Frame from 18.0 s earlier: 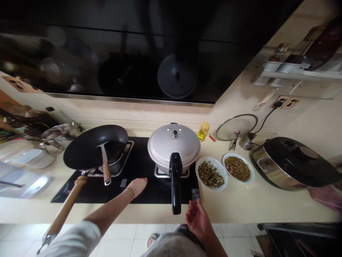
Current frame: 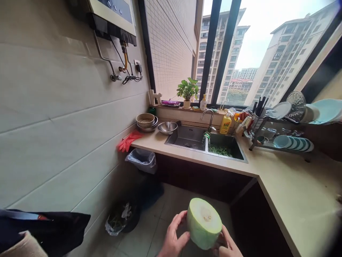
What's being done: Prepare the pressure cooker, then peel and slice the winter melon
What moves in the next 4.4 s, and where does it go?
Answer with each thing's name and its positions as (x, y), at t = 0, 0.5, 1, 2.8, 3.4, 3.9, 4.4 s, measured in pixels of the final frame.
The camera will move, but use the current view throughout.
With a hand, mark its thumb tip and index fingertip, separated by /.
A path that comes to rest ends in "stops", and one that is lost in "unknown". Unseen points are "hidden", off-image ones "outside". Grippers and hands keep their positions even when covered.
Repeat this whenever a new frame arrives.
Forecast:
cut piece of winter melon: (204, 223) (163, 146) (155, 137) (158, 136) stops
green and white striped dishcloth: (207, 136) (207, 136) (207, 136) (191, 144) (193, 146) (192, 152) hidden
left hand: (188, 233)/(188, 213) (157, 148)/(157, 147) (147, 138)/(147, 139) (191, 134)/(192, 136) (193, 137)/(191, 133) (196, 141)/(195, 141) unknown
right hand: (214, 240)/(207, 209) (170, 152)/(167, 149) (157, 143)/(157, 141) (195, 135)/(195, 137) (192, 135)/(192, 137) (195, 141)/(189, 137) (193, 145)/(192, 144)

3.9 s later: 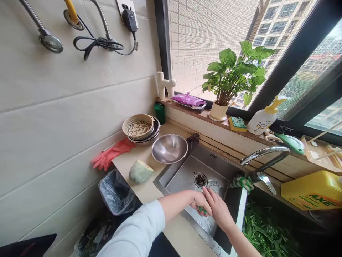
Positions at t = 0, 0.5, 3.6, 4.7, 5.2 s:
green and white striped dishcloth: (203, 209) hidden hidden (169, 177) (161, 182)
stainless steel bowl: (169, 149) (169, 149) (152, 140) (176, 136) (176, 136)
right hand: (213, 205)/(203, 189) (207, 207)/(205, 201) (165, 166)/(162, 163) (160, 184)/(157, 181) (157, 196)/(153, 196)

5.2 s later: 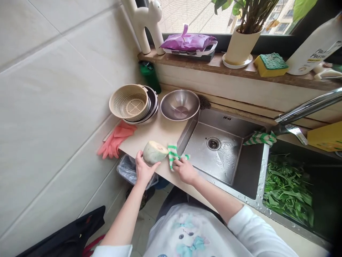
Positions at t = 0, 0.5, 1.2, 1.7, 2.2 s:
cut piece of winter melon: (154, 153) (154, 155) (152, 154) (146, 157) (142, 159)
green and white striped dishcloth: (175, 156) (216, 182) (178, 144) (157, 132) (154, 136)
left hand: (159, 162)/(141, 150) (159, 163)/(141, 151) (156, 163)/(141, 150) (148, 167)/(131, 158) (144, 167)/(128, 160)
right hand: (177, 171)/(173, 172) (224, 195)/(219, 199) (180, 147)/(177, 145) (152, 137)/(148, 137) (149, 141)/(146, 141)

